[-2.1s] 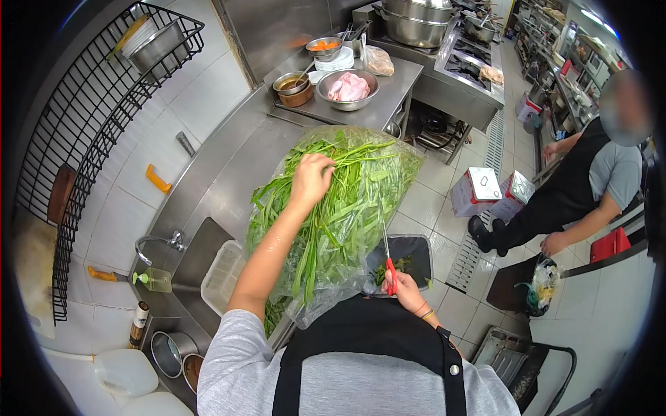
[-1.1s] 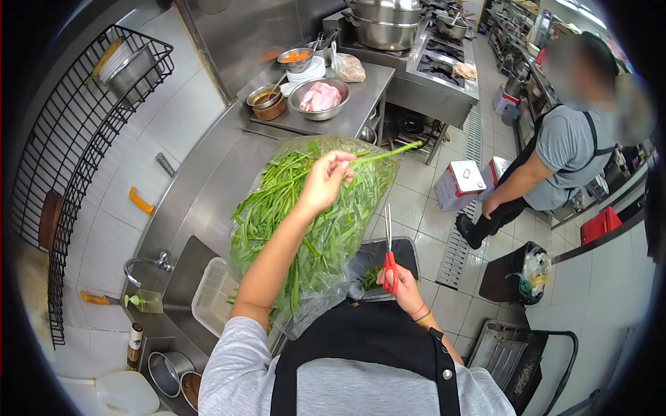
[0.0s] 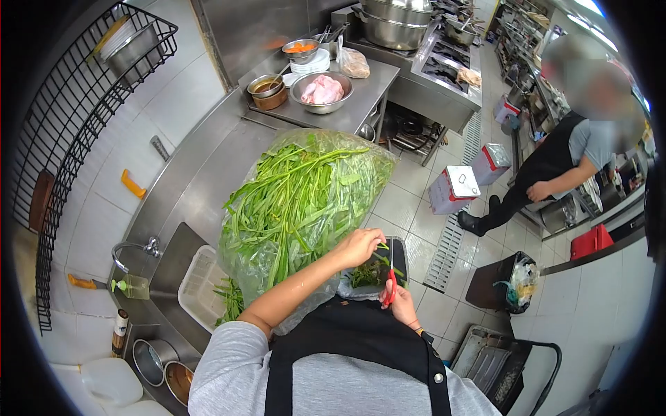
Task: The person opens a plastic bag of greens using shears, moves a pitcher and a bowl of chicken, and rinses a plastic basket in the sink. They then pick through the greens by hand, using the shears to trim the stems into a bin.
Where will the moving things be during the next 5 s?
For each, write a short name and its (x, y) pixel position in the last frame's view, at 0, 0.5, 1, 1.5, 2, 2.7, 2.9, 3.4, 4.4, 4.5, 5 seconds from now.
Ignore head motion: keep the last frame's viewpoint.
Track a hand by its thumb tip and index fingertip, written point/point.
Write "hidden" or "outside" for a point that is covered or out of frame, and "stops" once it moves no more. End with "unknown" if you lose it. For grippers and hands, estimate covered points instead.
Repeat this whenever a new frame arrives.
red-handled kitchen shears: (391, 276) (397, 267) (370, 260) (420, 243) (398, 280) (363, 249) (372, 251) (375, 264) (396, 286) (391, 275) (362, 260)
water spinach stalk: (312, 164) (293, 169) (334, 160) (405, 215) (280, 245) hidden hidden hidden hidden hidden hidden
water spinach stalk: hidden hidden hidden hidden hidden hidden (276, 201) (337, 164) (203, 291) (199, 296) hidden
left hand: (378, 239)/(382, 238) (273, 181)/(271, 172) (297, 170)/(300, 159) (373, 216)/(383, 207) (270, 256)/(269, 244) (282, 219)/(279, 217) (278, 210)/(275, 210) (328, 176)/(333, 179) (247, 264)/(248, 260) (255, 243)/(254, 239) (287, 204)/(279, 198)
right hand: (390, 280)/(384, 296) (398, 273)/(387, 292) (372, 276)/(365, 290) (420, 255)/(400, 271) (400, 282)/(388, 302) (361, 257)/(355, 274) (369, 263)/(363, 278) (370, 289)/(372, 291) (394, 287)/(388, 303) (389, 281)/(384, 295) (360, 276)/(359, 285)

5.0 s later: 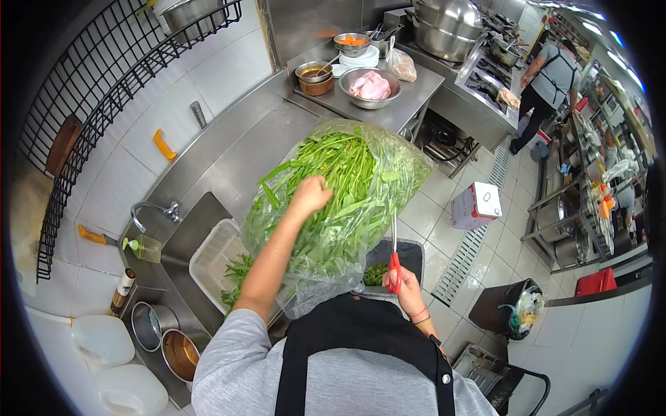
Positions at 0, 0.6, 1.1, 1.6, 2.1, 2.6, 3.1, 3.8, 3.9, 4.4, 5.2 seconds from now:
red-handled kitchen shears: (394, 257) (386, 262) (383, 254) (401, 250) (436, 258) (449, 259) (442, 267) (408, 264) (399, 257) (406, 245) (421, 277)
water spinach stalk: hidden (338, 142) (349, 152) (393, 157) (437, 201) (460, 228) (439, 216) hidden hidden hidden hidden
water spinach stalk: hidden hidden hidden hidden hidden hidden hidden (358, 188) (351, 191) (384, 197) (267, 269)
left hand: (326, 190)/(319, 183) (328, 167)/(323, 161) (325, 162)/(325, 154) (372, 173)/(387, 153) (424, 210)/(436, 190) (434, 218)/(434, 213) (437, 209)/(433, 207) (333, 208)/(326, 198) (332, 207)/(325, 200) (371, 205)/(369, 198) (261, 274)/(257, 262)
right hand: (390, 272)/(387, 281) (382, 277)/(378, 286) (378, 270)/(377, 279) (402, 270)/(390, 280) (441, 274)/(420, 289) (447, 274)/(430, 283) (455, 282)/(425, 298) (418, 271)/(400, 292) (409, 265)/(394, 286) (423, 255)/(397, 276) (422, 280)/(405, 297)

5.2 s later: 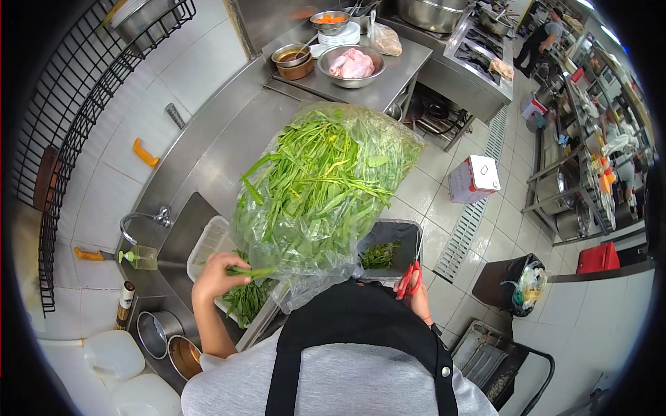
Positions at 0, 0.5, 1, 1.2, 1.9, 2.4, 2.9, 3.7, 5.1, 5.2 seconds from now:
red-handled kitchen shears: (415, 266) (397, 236) (446, 208) (454, 233) (380, 247) (320, 219) (388, 264) (393, 256) (362, 246) (360, 242)
water spinach stalk: (349, 182) (346, 184) (408, 235) (400, 259) hidden hidden hidden hidden hidden hidden
water spinach stalk: hidden hidden hidden hidden (304, 174) (298, 185) (390, 237) hidden hidden hidden
bunch of water spinach: hidden hidden hidden hidden hidden hidden hidden (304, 176) (322, 155) (321, 157)
left hand: (248, 277)/(244, 265) (320, 183)/(319, 177) (397, 199)/(407, 197) (376, 199)/(383, 192) (295, 171)/(294, 167) (287, 184)/(280, 180) (362, 253)/(361, 246) (302, 185)/(293, 181) (320, 173)/(307, 164) (318, 173)/(307, 164)
right hand: (417, 270)/(400, 288) (395, 247)/(386, 261) (425, 214)/(437, 207) (432, 242)/(438, 237) (376, 270)/(376, 270) (333, 224)/(328, 249) (395, 282)/(384, 292) (396, 271)/(387, 284) (365, 265)/(361, 273) (362, 260)/(359, 269)

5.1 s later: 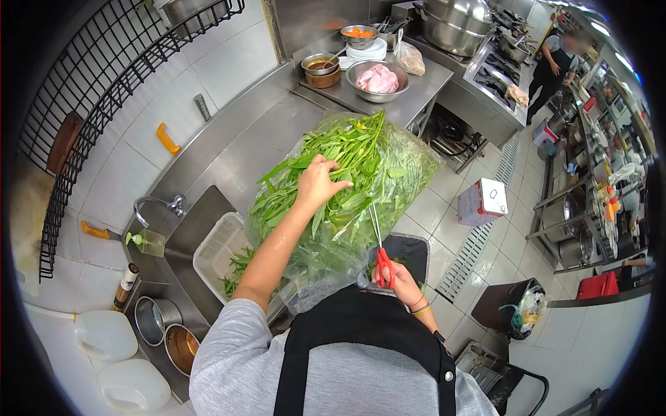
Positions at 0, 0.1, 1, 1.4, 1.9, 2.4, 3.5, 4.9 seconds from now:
red-handled kitchen shears: (380, 251) (378, 246) (365, 218) (407, 203) (359, 204) (357, 201) (361, 221) (404, 207)
bunch of water spinach: (349, 161) (347, 162) (325, 161) (327, 156) (344, 179) (338, 183) (334, 180) (341, 179)
left hand: (345, 178)/(334, 168) (343, 177)/(333, 168) (303, 175)/(298, 172) (294, 170)/(292, 169) (325, 185)/(320, 180) (332, 190)/(325, 187) (323, 185)/(320, 189) (329, 190)/(318, 180)
right hand: (381, 269)/(376, 277) (379, 263)/(375, 273) (381, 229)/(370, 247) (433, 207)/(409, 233) (373, 212)/(365, 237) (369, 207)/(356, 228) (379, 228)/(367, 252) (409, 217)/(397, 234)

